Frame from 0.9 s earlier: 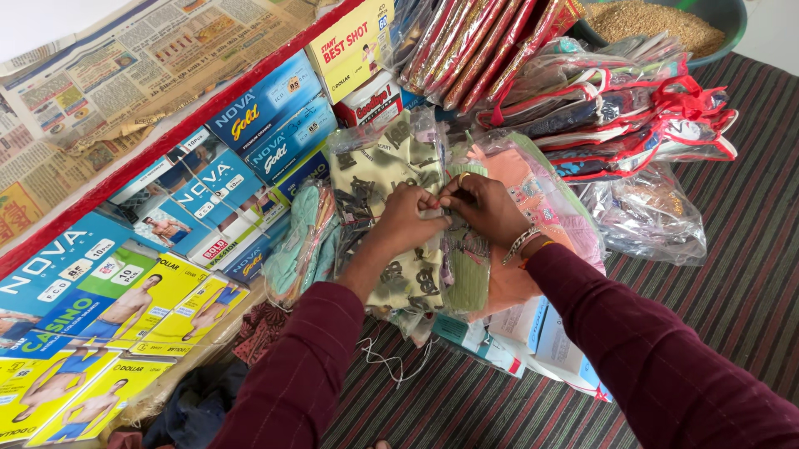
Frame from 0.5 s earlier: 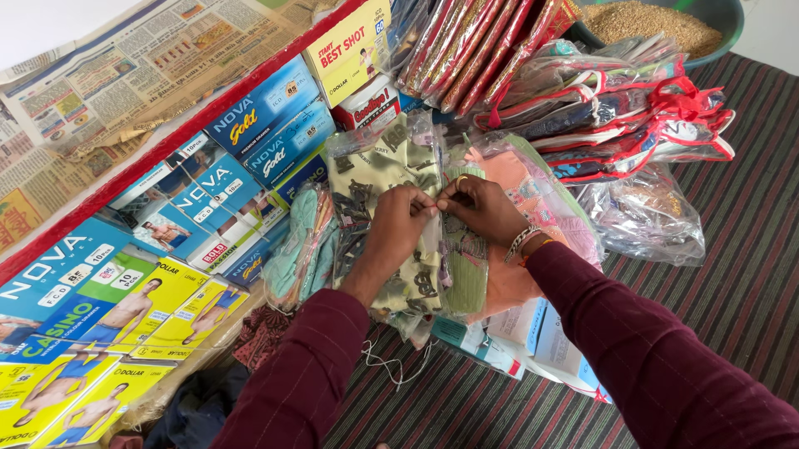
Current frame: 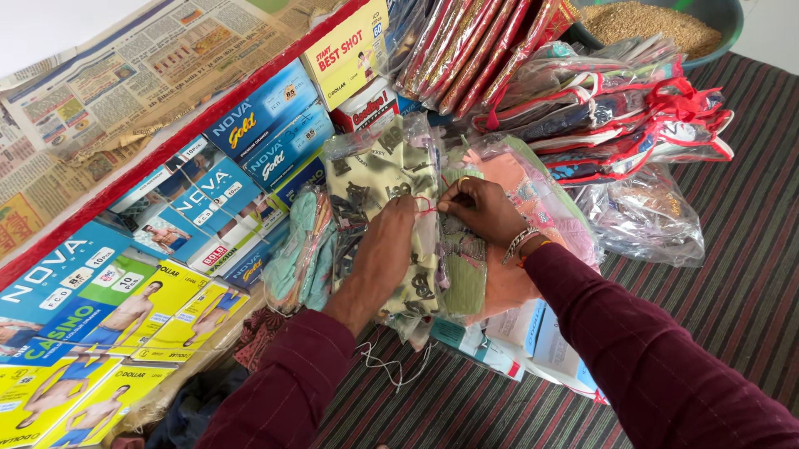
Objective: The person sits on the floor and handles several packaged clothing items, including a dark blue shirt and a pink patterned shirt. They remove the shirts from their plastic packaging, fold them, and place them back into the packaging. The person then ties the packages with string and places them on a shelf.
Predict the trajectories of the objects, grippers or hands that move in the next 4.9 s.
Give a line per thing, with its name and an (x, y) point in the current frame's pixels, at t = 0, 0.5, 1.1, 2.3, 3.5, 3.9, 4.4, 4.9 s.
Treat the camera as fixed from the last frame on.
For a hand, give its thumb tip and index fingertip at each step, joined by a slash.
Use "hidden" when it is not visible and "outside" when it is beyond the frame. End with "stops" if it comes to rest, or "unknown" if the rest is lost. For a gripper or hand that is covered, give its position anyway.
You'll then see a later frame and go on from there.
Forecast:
cream and black printed clothing packet bundle tied with red string: (386, 227) (390, 225) (374, 233) hidden outside outside outside outside
left hand: (399, 222)/(408, 206) (374, 215)/(344, 203) (326, 221)/(324, 218) outside outside outside outside outside
right hand: (442, 207)/(446, 205) (443, 189)/(449, 184) (422, 168)/(421, 164) unknown

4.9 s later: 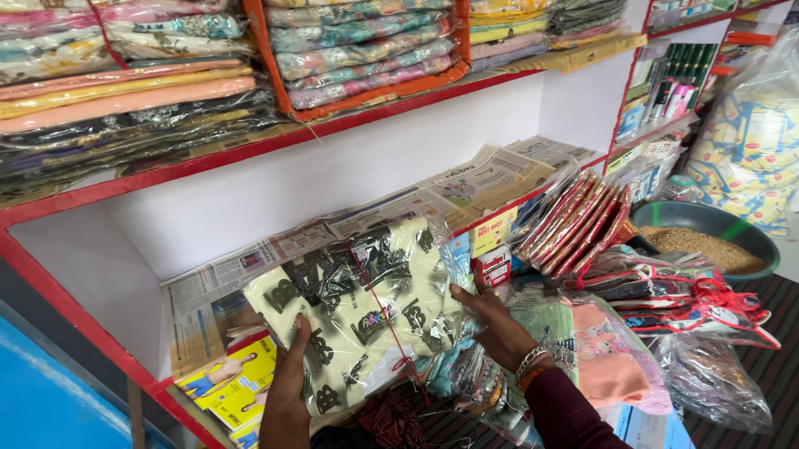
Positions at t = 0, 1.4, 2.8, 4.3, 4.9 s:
cream and black printed clothing packet bundle tied with red string: (362, 306) (309, 346) (227, 285) stops
left hand: (303, 324)/(287, 311) (233, 363)/(234, 369) (263, 265)/(240, 262) (232, 291)/(201, 282) (227, 292)/(193, 286)
right hand: (458, 296)/(477, 280) (389, 319)/(386, 325) (308, 289)/(302, 273) (236, 280)/(228, 250) (253, 287)/(260, 257)

